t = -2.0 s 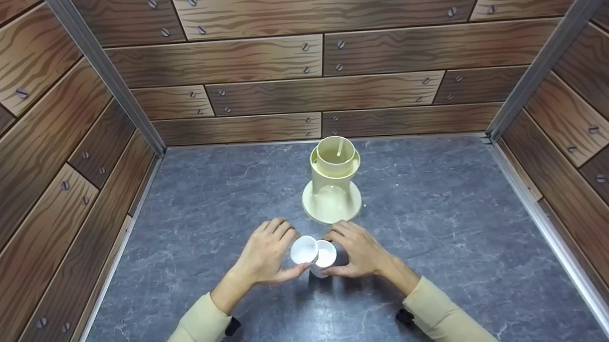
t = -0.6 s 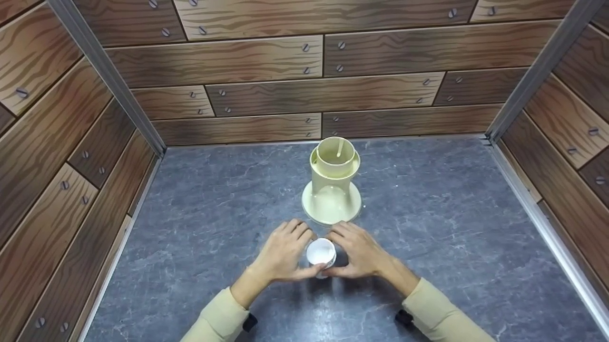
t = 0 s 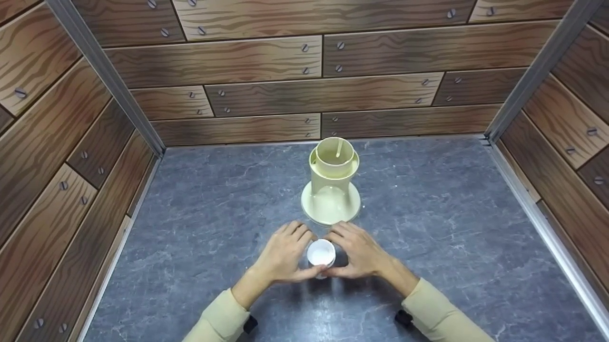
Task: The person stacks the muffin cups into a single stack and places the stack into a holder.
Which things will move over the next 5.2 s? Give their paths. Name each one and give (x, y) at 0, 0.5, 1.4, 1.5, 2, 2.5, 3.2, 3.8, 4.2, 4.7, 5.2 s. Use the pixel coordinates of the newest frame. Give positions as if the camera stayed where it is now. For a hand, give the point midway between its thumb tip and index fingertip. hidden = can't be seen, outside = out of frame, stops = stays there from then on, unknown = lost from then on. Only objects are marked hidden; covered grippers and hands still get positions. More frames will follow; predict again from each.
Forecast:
stack of white muffin cups: (323, 263) (322, 259) (322, 260) (322, 260) (321, 259) (321, 258) (326, 254) (324, 243) (321, 236) (321, 225) (322, 210)
left hand: (327, 256) (329, 256) (325, 263) (325, 263) (324, 264) (324, 264) (327, 260) (324, 251) (322, 244) (320, 234) (320, 220)
right hand: (331, 260) (331, 261) (334, 265) (334, 265) (334, 265) (334, 265) (337, 259) (338, 248) (337, 243) (335, 233) (335, 219)

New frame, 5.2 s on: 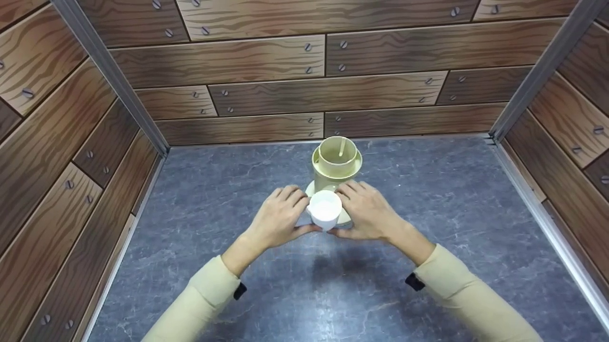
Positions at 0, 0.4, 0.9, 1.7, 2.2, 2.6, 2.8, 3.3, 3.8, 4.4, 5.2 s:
stack of white muffin cups: (324, 209) (327, 196) (326, 181) (331, 157) (333, 144) (335, 138) stops
left hand: (323, 219) (323, 207) (323, 194) (328, 171) (329, 159) (331, 154) stops
right hand: (338, 218) (338, 206) (337, 192) (342, 168) (345, 158) (347, 153) (350, 152) stops

